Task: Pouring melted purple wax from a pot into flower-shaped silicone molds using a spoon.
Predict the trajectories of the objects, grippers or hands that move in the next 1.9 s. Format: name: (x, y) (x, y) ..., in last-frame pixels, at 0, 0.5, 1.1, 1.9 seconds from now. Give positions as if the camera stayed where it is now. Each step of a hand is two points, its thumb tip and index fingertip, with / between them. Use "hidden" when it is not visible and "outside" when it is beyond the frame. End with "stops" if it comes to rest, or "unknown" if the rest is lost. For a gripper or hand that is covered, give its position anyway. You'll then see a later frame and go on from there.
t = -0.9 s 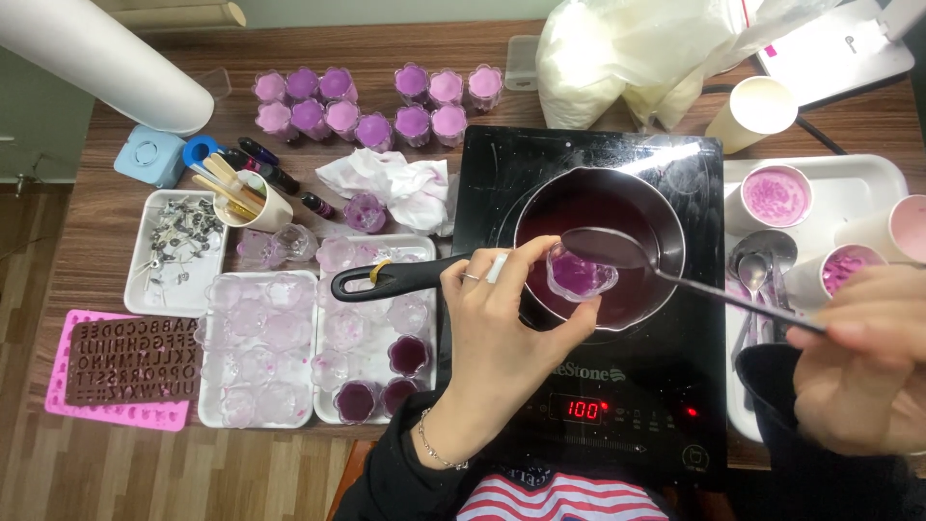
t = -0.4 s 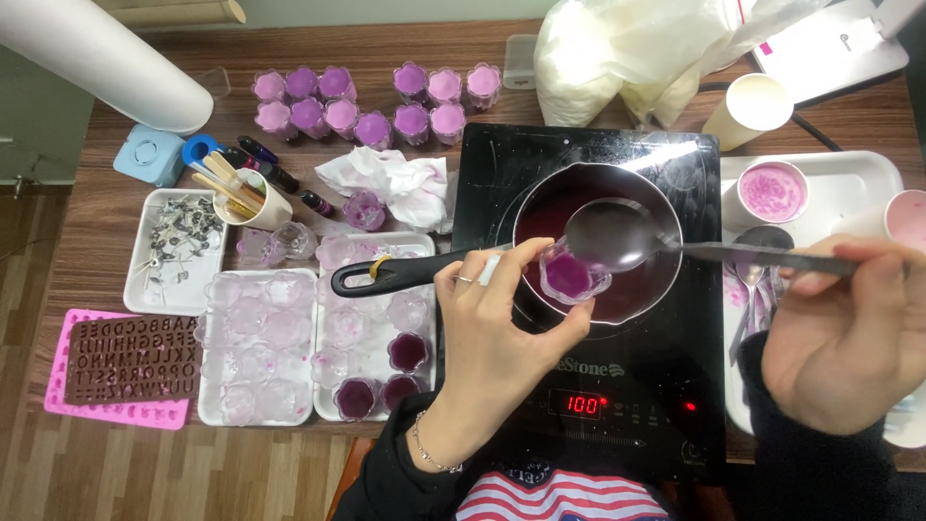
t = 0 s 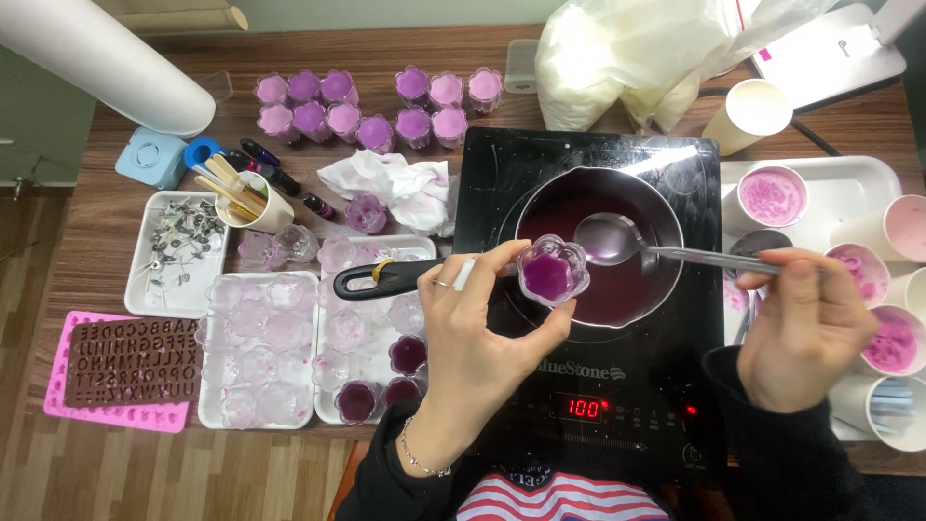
clear flower-shaped mold: (551, 271) (549, 281) (535, 282) (527, 293)
metal spoon: (677, 253) (662, 267) (652, 226) (645, 296)
left hand: (569, 307)/(529, 250) (560, 312)/(529, 255) (553, 317)/(516, 259) (543, 323)/(509, 267)
right hand: (801, 268)/(773, 268) (743, 257)/(718, 260) (705, 241)/(700, 234) (677, 299)/(668, 292)

